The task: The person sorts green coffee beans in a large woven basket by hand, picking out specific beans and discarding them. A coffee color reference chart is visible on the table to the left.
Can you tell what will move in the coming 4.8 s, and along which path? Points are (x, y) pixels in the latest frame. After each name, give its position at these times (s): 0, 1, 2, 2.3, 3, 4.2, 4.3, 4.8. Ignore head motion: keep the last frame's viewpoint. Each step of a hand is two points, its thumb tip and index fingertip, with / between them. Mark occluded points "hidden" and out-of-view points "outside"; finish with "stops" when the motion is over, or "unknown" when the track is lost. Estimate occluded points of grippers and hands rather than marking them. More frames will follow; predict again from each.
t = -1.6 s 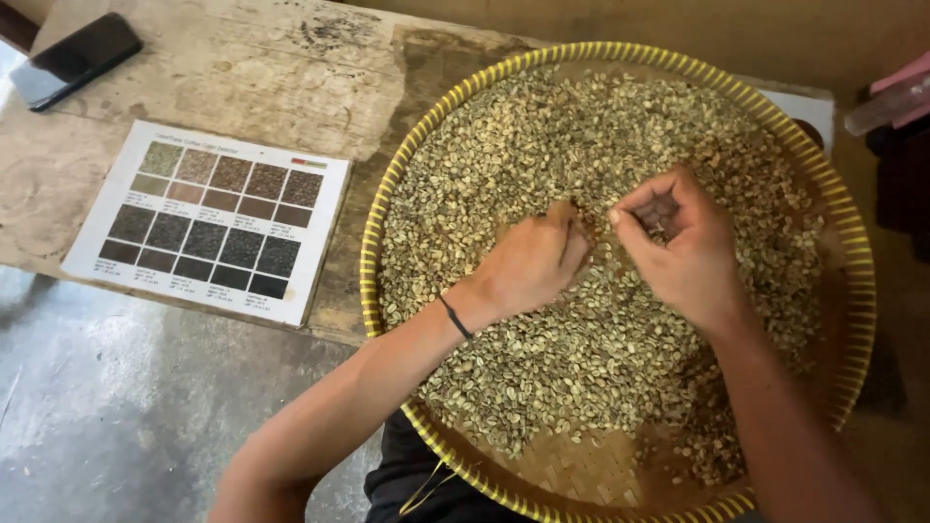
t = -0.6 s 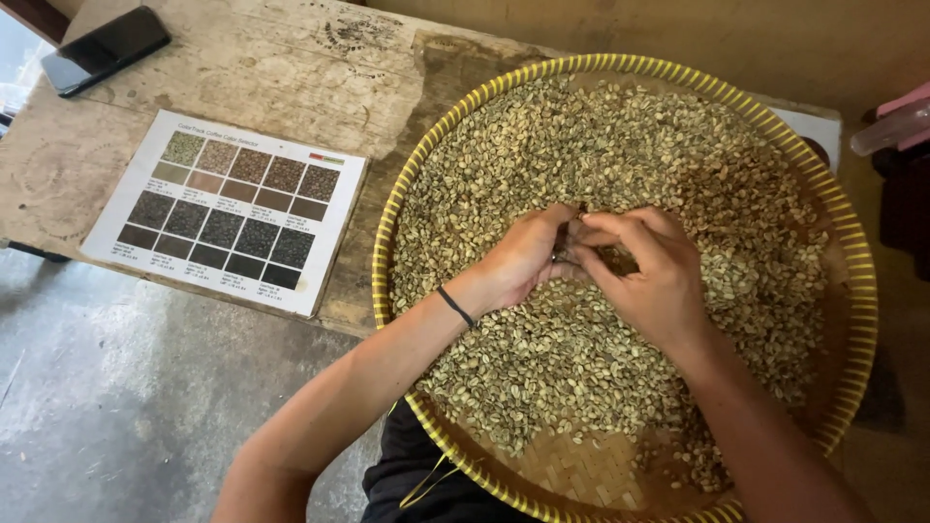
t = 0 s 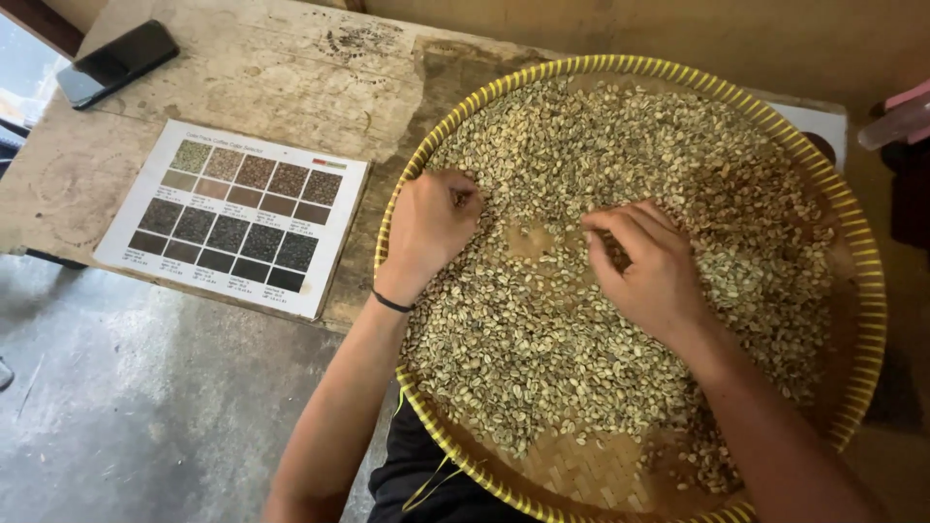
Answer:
small bunch of defective coffee beans: hidden hidden (502, 225) (522, 243) hidden hidden hidden hidden
left hand: (481, 204)/(482, 200) (474, 174)/(481, 196) (517, 187)/(528, 205) (540, 219)/(553, 227) (556, 190)/(549, 230) (553, 227)/(555, 222) (554, 228)/(558, 223) (551, 232)/(548, 237)
right hand: (594, 233)/(582, 227) (568, 247)/(559, 239) (549, 265)/(551, 257) (589, 215)/(585, 220) (631, 219)/(622, 210) (604, 240)/(605, 235) (619, 227)/(619, 225) (662, 209)/(666, 204)

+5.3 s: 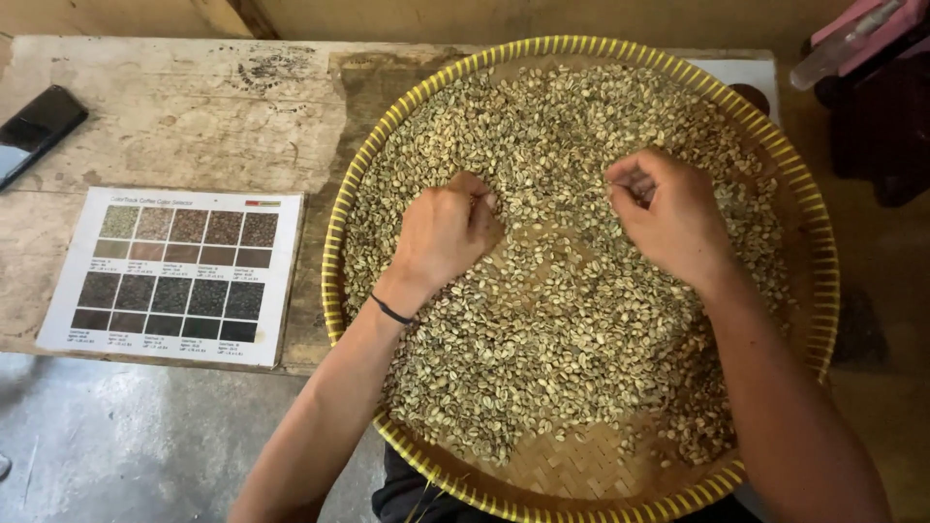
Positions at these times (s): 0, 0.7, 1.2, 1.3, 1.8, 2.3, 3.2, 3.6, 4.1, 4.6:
small bunch of defective coffee beans: hidden (523, 236) (510, 234) (520, 217) hidden hidden hidden hidden hidden hidden
left hand: (493, 207)/(490, 205) (528, 225)/(542, 221) (515, 198)/(527, 224) (509, 178)/(518, 210) (675, 270)/(632, 198) (630, 232)/(692, 166) (758, 332)/(784, 285) (628, 284)/(651, 232) (549, 251)/(563, 201) (538, 249)/(557, 205)
right hand: (612, 196)/(611, 186) (546, 234)/(535, 229) (541, 241)/(520, 228) (545, 220)/(526, 207) (602, 184)/(535, 194) (625, 175)/(617, 205) outside (832, 264)/(794, 247) (724, 269)/(702, 245) (666, 254)/(664, 249)

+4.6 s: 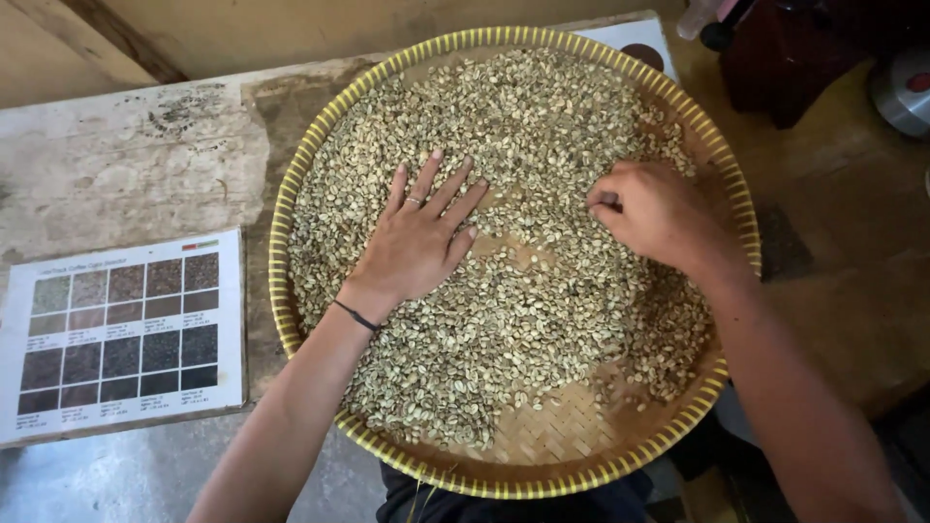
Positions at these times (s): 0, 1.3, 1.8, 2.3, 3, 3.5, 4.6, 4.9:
small bunch of dark coffee beans: hidden hidden hidden hidden (489, 157) (482, 186) (460, 189) (462, 192)
left hand: (477, 233)/(487, 188) (496, 239)/(492, 235) (495, 235)/(486, 227) (480, 210)/(477, 208) (466, 146)/(498, 155) (467, 154)/(502, 170) (453, 171)/(476, 154) (451, 151)/(484, 147)
right hand: (597, 213)/(596, 209) (577, 205)/(579, 199) (539, 236)/(536, 227) (541, 224)/(536, 221) (505, 151)/(498, 149) (500, 178)/(493, 176) (519, 172)/(518, 163) (529, 157)/(528, 147)

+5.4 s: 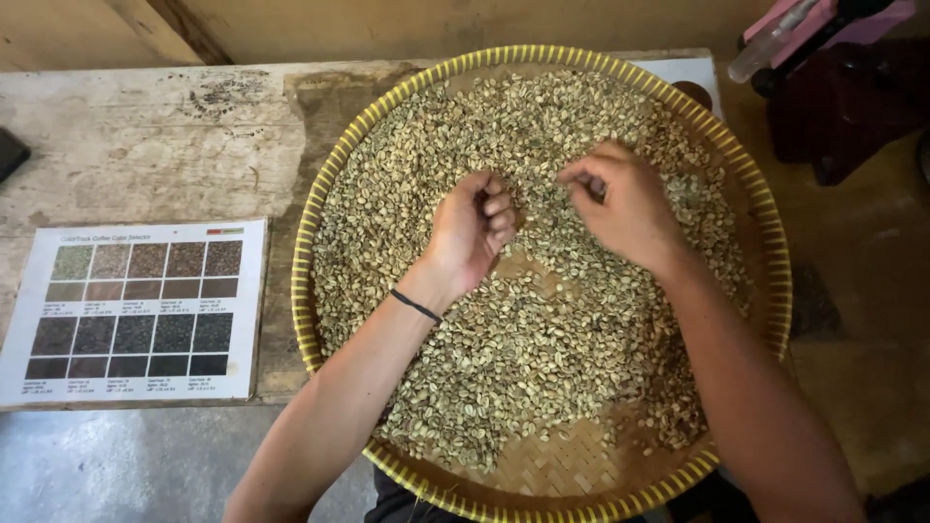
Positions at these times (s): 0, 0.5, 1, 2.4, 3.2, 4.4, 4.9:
left hand: (482, 173)/(495, 189) (476, 169)/(484, 191) (480, 172)/(491, 194) (519, 191)/(544, 213) (484, 172)/(483, 202) (484, 178)/(485, 204) (498, 176)/(530, 193)
right hand: (575, 189)/(563, 186) (551, 207)/(550, 197) (540, 202)/(548, 203) (551, 221)/(549, 217) (582, 176)/(573, 169) (560, 225)/(565, 223) (571, 198)/(569, 193)

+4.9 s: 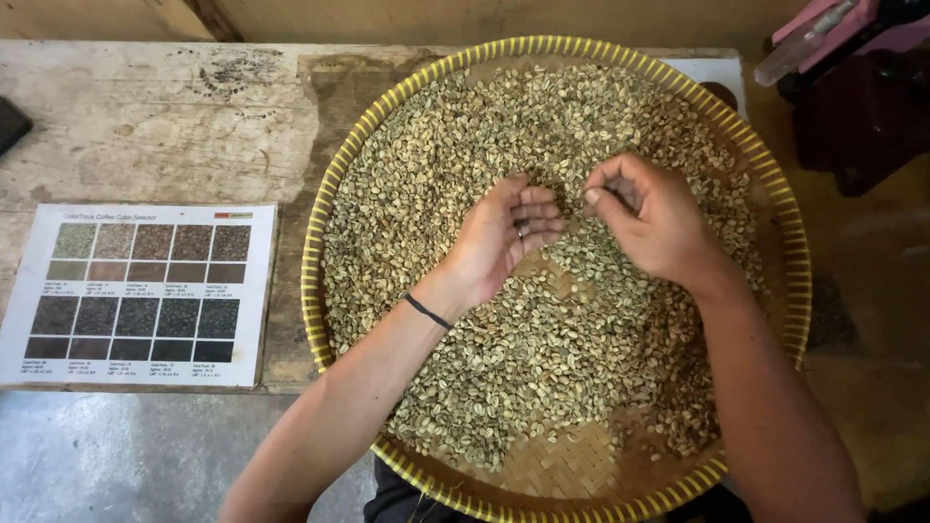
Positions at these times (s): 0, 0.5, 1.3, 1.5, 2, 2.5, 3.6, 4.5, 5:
small bunch of dark coffee beans: (522, 225) (537, 234) hidden hidden hidden hidden (553, 245) (537, 237) (544, 237)
left hand: (520, 175)/(551, 193) (518, 172)/(571, 204) (503, 171)/(488, 205) (498, 167)/(494, 200) (498, 166)/(499, 200) (500, 168)/(500, 200) (543, 198)/(585, 220) (525, 191)/(563, 211) (519, 188)/(570, 212)
right hand: (594, 201)/(592, 195) (562, 228)/(558, 220) (662, 153)/(655, 149) (627, 190)/(621, 181) (603, 202)/(602, 192) (600, 205)/(601, 197) (620, 196)/(615, 189) (632, 186)/(638, 184) (568, 228)/(560, 223)

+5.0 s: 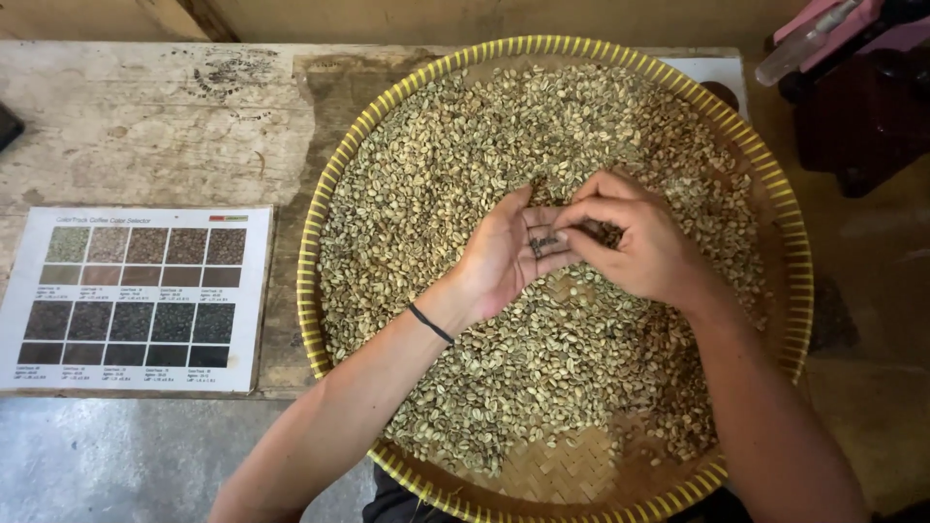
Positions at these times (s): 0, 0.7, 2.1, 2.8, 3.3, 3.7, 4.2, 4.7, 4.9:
small bunch of dark coffee beans: (543, 241) (531, 206) hidden hidden hidden hidden hidden hidden hidden
left hand: (518, 192)/(569, 216) (512, 165)/(551, 181) (823, 244)/(903, 241) (633, 269)/(670, 256) (476, 210)/(439, 154) (454, 191)/(431, 143) (460, 192)/(433, 145) (570, 220)/(575, 210) (578, 232)/(595, 219)
right hand: (567, 233)/(559, 228) (579, 173)/(537, 194) (892, 238)/(850, 280) outside (621, 230)/(659, 185) (478, 301)/(469, 235) (502, 343)/(474, 335) (651, 197)/(629, 183) (625, 214)/(616, 204)

